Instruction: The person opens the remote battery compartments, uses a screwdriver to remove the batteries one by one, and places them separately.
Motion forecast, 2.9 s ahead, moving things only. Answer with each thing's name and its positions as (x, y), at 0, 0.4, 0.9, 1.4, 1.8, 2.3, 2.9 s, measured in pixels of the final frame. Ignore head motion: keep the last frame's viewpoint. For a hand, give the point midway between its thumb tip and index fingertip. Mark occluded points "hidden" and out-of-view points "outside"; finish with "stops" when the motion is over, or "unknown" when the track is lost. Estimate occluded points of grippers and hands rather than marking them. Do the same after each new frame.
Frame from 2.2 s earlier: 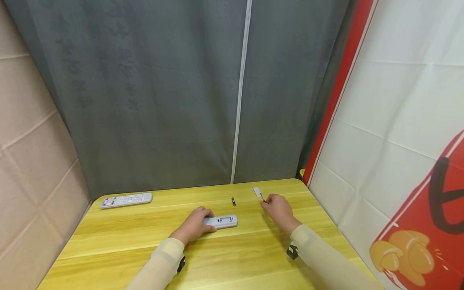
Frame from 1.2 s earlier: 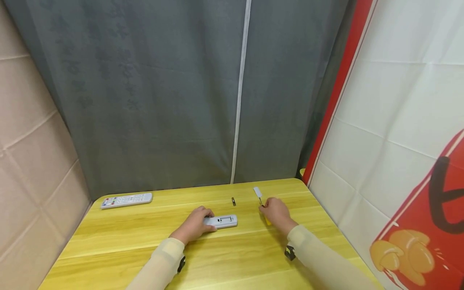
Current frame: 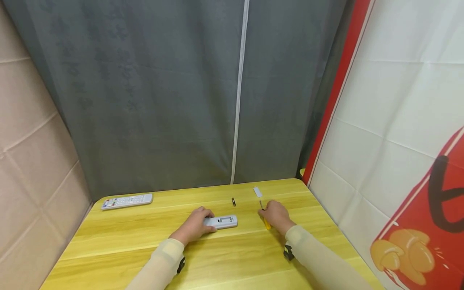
left hand: (215, 226) (214, 225) (206, 221) (193, 221) (186, 223) (178, 225) (160, 221)
right hand: (264, 217) (263, 218) (262, 215) (256, 216) (256, 217) (252, 219) (244, 225)

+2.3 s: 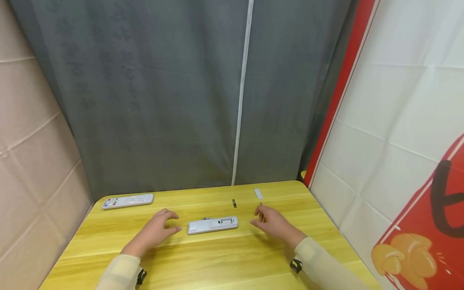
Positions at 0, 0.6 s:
left hand: (178, 226) (161, 222)
right hand: (253, 221) (245, 227)

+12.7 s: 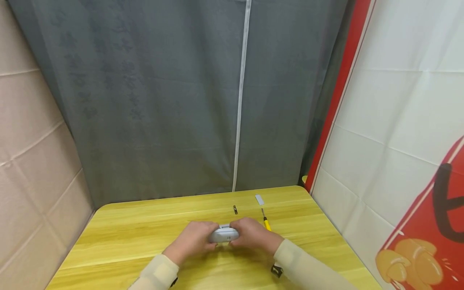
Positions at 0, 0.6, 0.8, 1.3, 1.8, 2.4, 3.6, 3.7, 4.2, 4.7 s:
right hand: (230, 243) (226, 239) stops

